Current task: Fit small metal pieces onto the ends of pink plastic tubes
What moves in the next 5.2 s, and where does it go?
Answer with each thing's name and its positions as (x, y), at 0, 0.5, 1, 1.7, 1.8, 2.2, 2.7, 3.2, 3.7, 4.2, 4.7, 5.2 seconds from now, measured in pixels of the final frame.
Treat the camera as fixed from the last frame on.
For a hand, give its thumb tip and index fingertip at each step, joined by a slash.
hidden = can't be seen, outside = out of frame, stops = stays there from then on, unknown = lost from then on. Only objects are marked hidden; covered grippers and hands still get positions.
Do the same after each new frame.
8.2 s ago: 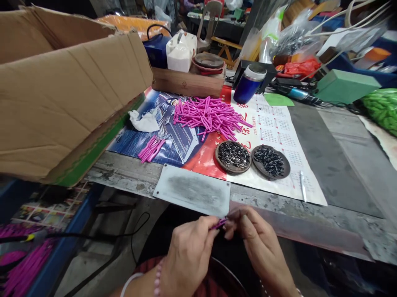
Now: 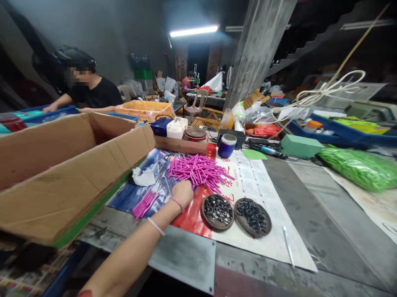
pink plastic tube: hidden (189, 254) outside (196, 294) (196, 294) outside outside outside outside outside outside outside
left hand: (196, 188)/(192, 183) (179, 258)/(178, 269) outside (200, 295)/outside (200, 296)/outside outside outside outside outside outside outside outside/(194, 295)

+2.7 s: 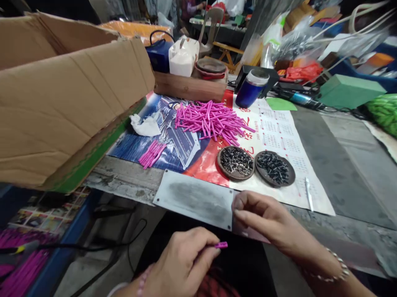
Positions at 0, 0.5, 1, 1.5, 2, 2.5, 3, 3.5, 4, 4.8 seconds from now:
pink plastic tube: (218, 246) (221, 258) (222, 255) (224, 258) (217, 254) (211, 249) (214, 243) (206, 239) (206, 233) (212, 231)
left hand: (214, 248)/(219, 253) (216, 257)/(222, 265) (218, 255)/(222, 257) (219, 259)/(224, 258) (220, 259)/(227, 251) (208, 249)/(215, 237) (201, 247)/(215, 246) (200, 237)/(209, 242) (206, 231)/(209, 237) (217, 232)/(215, 233)
right hand: (234, 207)/(239, 214) (225, 250)/(234, 260) (228, 256)/(227, 250) (227, 249)/(239, 267) (219, 245)/(232, 258) (213, 244)/(227, 255) (218, 228)/(226, 248) (244, 178)/(242, 174) (239, 178)/(244, 181) (230, 242)/(217, 236)

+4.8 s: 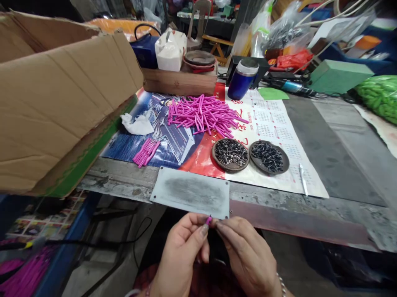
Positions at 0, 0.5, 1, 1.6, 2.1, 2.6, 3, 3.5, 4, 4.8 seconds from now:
pink plastic tube: (208, 222) (213, 220) (215, 222) (220, 231) (222, 237) (217, 229) (221, 240) (217, 232) (216, 235) (221, 247)
small shiny metal piece: (216, 222) (222, 223) (218, 222) (222, 232) (224, 238) (219, 229) (223, 240) (220, 232) (217, 235) (223, 250)
left hand: (212, 223)/(212, 224) (216, 220)/(216, 222) (216, 227)/(216, 225) (214, 237)/(221, 238) (214, 244)/(224, 245) (212, 239)/(220, 239) (213, 249)/(222, 251) (210, 241)/(219, 239) (209, 245)/(219, 251) (213, 252)/(221, 256)
right hand: (226, 231)/(213, 226) (224, 224)/(221, 225) (219, 226)/(216, 225) (221, 234)/(224, 238) (222, 236)/(222, 239) (217, 231)/(218, 234) (218, 240)/(226, 246) (218, 233)/(215, 232) (218, 237)/(213, 239) (218, 246)/(219, 266)

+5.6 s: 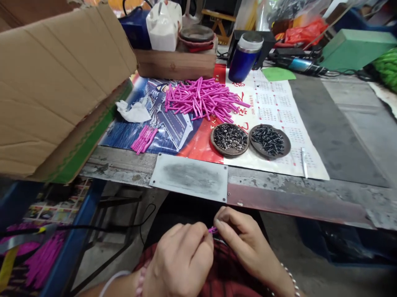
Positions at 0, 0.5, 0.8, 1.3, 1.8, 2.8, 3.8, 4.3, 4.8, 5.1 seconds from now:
pink plastic tube: (212, 230) (212, 227) (211, 224) (207, 223) (211, 235) (207, 224) (210, 190) (206, 214) stops
left hand: (207, 236)/(212, 244) (208, 232)/(213, 239) (203, 229)/(214, 227) (200, 228)/(207, 234) (196, 239)/(211, 239) (198, 226)/(207, 218) (196, 190)/(209, 193) (200, 218)/(206, 226) (200, 221)/(205, 227) (202, 221)/(206, 222)
right hand: (216, 220)/(220, 236) (217, 218)/(223, 232) (214, 214)/(221, 232) (210, 216)/(205, 246) (221, 219)/(213, 228) (213, 214)/(216, 231) (227, 218)/(225, 232) (217, 208)/(216, 222) (212, 209)/(213, 221) (211, 206)/(213, 219)

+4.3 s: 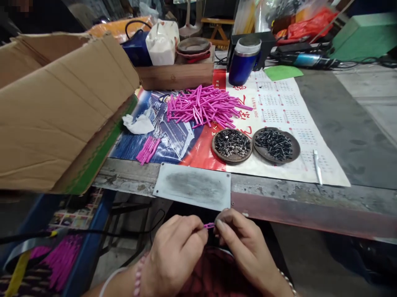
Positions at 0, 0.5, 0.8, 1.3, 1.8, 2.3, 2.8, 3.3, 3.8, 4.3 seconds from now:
pink plastic tube: (208, 226) (206, 227) (205, 225) (181, 190) (182, 185) (205, 207) (202, 221) (205, 220) (206, 226) (214, 235)
small shiny metal piece: hidden hidden hidden hidden hidden (208, 204) (207, 210) (207, 217) (208, 223) (221, 231)
left hand: (201, 231)/(207, 239) (201, 234)/(207, 239) (203, 233)/(208, 235) (173, 191)/(184, 193) (180, 186)/(189, 192) (204, 209)/(207, 211) (199, 227)/(206, 223) (201, 232)/(209, 223) (202, 236)/(210, 236) (209, 237)/(218, 231)
right hand: (218, 220)/(218, 235) (214, 220)/(216, 234) (212, 217)/(216, 231) (198, 235)/(205, 248) (197, 229)/(201, 239) (209, 224)/(208, 234) (203, 218)/(203, 232) (206, 219)/(208, 226) (209, 223)/(212, 214) (229, 206)/(217, 213)

